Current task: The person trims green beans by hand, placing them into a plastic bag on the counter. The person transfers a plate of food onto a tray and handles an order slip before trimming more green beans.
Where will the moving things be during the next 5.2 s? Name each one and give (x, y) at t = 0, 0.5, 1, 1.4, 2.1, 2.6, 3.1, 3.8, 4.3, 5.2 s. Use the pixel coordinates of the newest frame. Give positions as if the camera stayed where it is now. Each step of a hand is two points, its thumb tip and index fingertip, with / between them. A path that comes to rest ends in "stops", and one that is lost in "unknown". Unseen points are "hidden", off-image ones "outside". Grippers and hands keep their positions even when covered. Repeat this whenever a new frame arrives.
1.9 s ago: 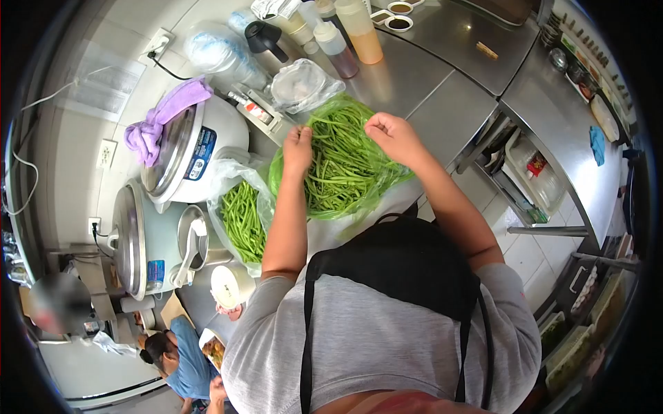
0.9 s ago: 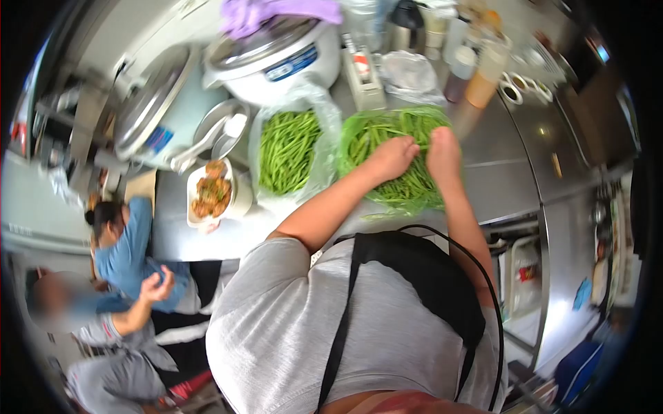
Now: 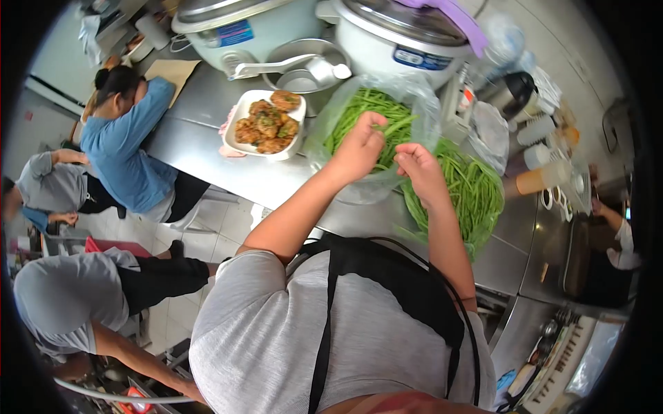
white plate of fried food: (265, 123) (267, 123) (378, 124) (561, 238) (576, 272) stops
wooden clothespin: (544, 272) (544, 272) (544, 272) (544, 272) (544, 272) (544, 272) (556, 276) (570, 280) hidden hidden
handful of green beans: hidden hidden hidden (522, 213) (516, 231) (513, 224) (520, 224) (520, 224) (519, 222) (571, 215)
left hand: (380, 134)/(383, 124) (235, 134)/(237, 130) (321, 133)/(318, 121) (525, 219)/(523, 215) (514, 236)/(513, 240) (512, 229)/(509, 231) (518, 230)/(517, 233) (519, 230)/(517, 232) (516, 228)/(515, 231) (572, 220)/(567, 221)
right hand: (397, 154)/(393, 151) (281, 145)/(300, 131) (394, 169)/(411, 143) (561, 266)/(567, 255) (572, 280)/(572, 286) (565, 315)/(568, 320) (553, 271)/(555, 271) (573, 283)/(573, 283) (573, 283)/(577, 286) (555, 280)/(555, 279)

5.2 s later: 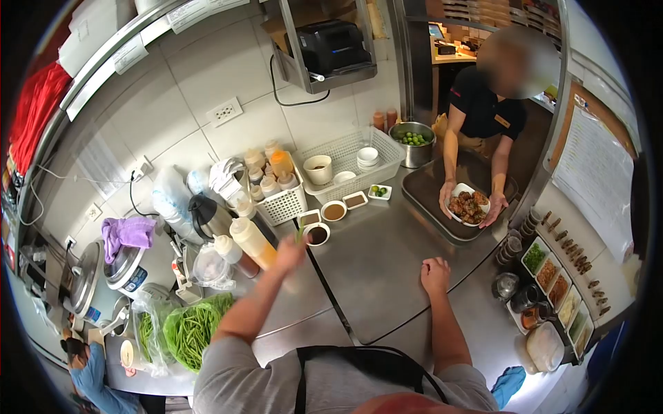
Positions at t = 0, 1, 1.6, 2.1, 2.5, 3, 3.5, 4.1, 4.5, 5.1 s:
white paper order slip: hidden (293, 41) (208, 139) (225, 171) hidden hidden hidden hidden hidden hidden
handful of green beans: (300, 235) (269, 35) (194, 139) (211, 160) (185, 159) (177, 316) (184, 335) (179, 351) (176, 340) (177, 345)
left hand: (307, 237)/(308, 243) (274, 49)/(275, 48) (201, 144)/(203, 143) (214, 166)/(213, 167) (185, 164)/(193, 165) (173, 311)/(180, 307) (181, 325)/(188, 328) (178, 347)/(183, 353) (170, 326)/(172, 329) (168, 335)/(172, 337)
right hand: (425, 266)/(426, 264) (427, 263)/(427, 263) (424, 261)/(424, 261) (422, 261)/(421, 260) (425, 264)/(426, 263) (425, 264)/(426, 260) (243, 320)/(243, 314) (177, 340)/(180, 339) (185, 334)/(185, 331) (184, 350)/(190, 349)

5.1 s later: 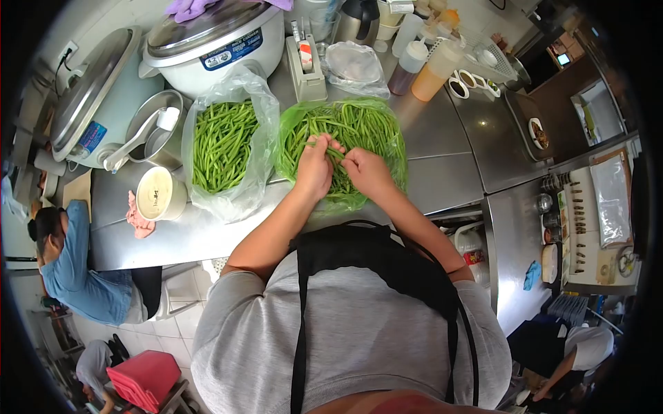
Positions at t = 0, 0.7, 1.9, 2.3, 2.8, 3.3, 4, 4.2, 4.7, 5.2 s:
handful of green beans: (331, 153) (224, 112) hidden hidden hidden hidden hidden hidden hidden hidden
handful of green beans: hidden hidden (334, 133) (341, 146) (350, 159) (337, 142) (341, 137) (345, 135) (321, 126) (317, 136)
left hand: (323, 135)/(329, 138) (236, 111)/(231, 109) (316, 113)/(330, 114) (337, 133)/(344, 144) (351, 164)/(351, 173) (339, 148)/(333, 152) (331, 144)/(326, 143) (338, 142)/(334, 143) (334, 130)/(335, 128) (319, 124)/(323, 127)
right hand: (343, 162)/(348, 162) (362, 135)/(359, 134) (355, 147)/(357, 146) (351, 163)/(349, 164) (355, 160)/(356, 158) (376, 141)/(372, 146) (367, 133)/(365, 126) (362, 130)/(362, 129) (363, 144)/(362, 140) (345, 158)/(346, 162)

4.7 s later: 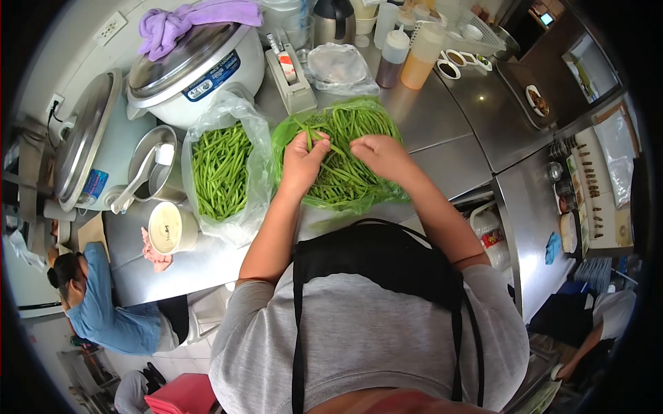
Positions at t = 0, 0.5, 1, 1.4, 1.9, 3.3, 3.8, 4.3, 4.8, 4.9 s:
handful of green beans: (312, 139) (309, 150) (292, 144) (303, 132) (311, 134) (233, 138) hidden hidden hidden hidden
left hand: (325, 141)/(326, 139) (309, 138)/(313, 139) (302, 145)/(304, 147) (311, 135)/(317, 136) (313, 136)/(323, 141) (243, 140)/(232, 130) (351, 121)/(351, 111) (359, 119)/(365, 97) (350, 95)/(361, 79) (351, 92)/(357, 85)
right hand: (357, 149)/(356, 145) (339, 168)/(341, 172) (339, 159)/(341, 156) (342, 158)/(343, 159) (370, 127)/(367, 143) (391, 126)/(396, 115) (393, 114)/(390, 115) (385, 108)/(383, 111) (370, 109)/(370, 115) (373, 103)/(372, 108)

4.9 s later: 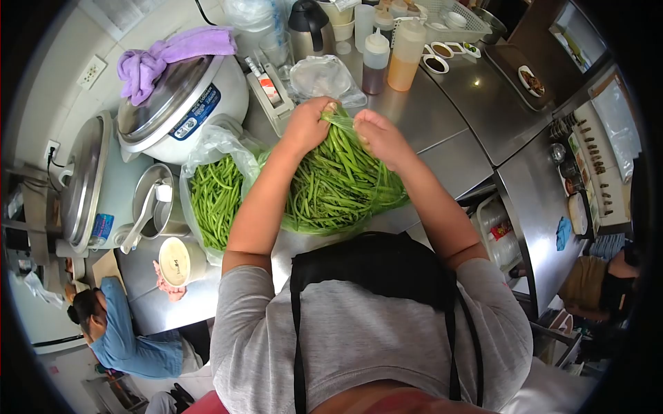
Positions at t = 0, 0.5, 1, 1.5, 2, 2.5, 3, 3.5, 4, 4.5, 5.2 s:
green plastic bag of beans: (334, 176) (332, 184) (332, 179) (333, 184) (331, 189) (335, 185) (334, 186) (323, 186) stops
handful of green beans: hidden hidden hidden hidden hidden hidden hidden hidden hidden (319, 195) (313, 212)
left hand: (332, 112)/(337, 103) (339, 124)/(339, 127) (337, 115)/(338, 109) (338, 128)/(338, 112) (334, 157)/(329, 131) (341, 196)/(350, 164) (323, 202)/(313, 166) (285, 230)/(262, 216) (276, 216)/(263, 210) (311, 195)/(315, 186) (276, 183)/(288, 184)
right hand: (354, 122)/(354, 128) (359, 122)/(359, 125) (329, 174)/(331, 137) (324, 211)/(310, 187) (391, 163)/(390, 146) (392, 194)/(392, 173) (388, 182)/(393, 156) (374, 187)/(384, 156) (352, 196)/(351, 191) (340, 198)/(340, 190) (343, 195)/(345, 197)

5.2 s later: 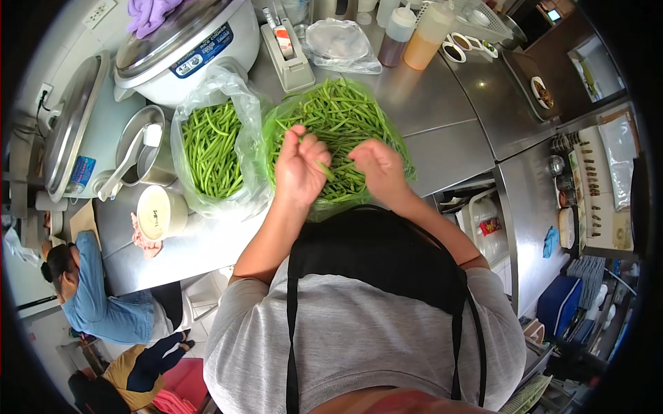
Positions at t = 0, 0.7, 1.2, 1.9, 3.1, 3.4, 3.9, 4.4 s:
handful of green beans: (319, 166) (338, 152) (325, 150) (314, 136) (347, 127) (325, 123) (327, 125) (331, 121)
left hand: (283, 129)/(296, 130) (337, 154)/(339, 162) (328, 159)/(323, 153) (319, 128)/(319, 130) (348, 131)/(347, 126) (333, 116)/(335, 115) (330, 120)/(332, 115) (329, 125)/(330, 117)
right hand: (357, 150)/(356, 154) (348, 145)/(346, 147) (357, 150)/(352, 144) (363, 132)/(358, 126) (367, 125)/(371, 124) (358, 135)/(359, 130) (349, 146)/(350, 143) (364, 114)/(356, 119)

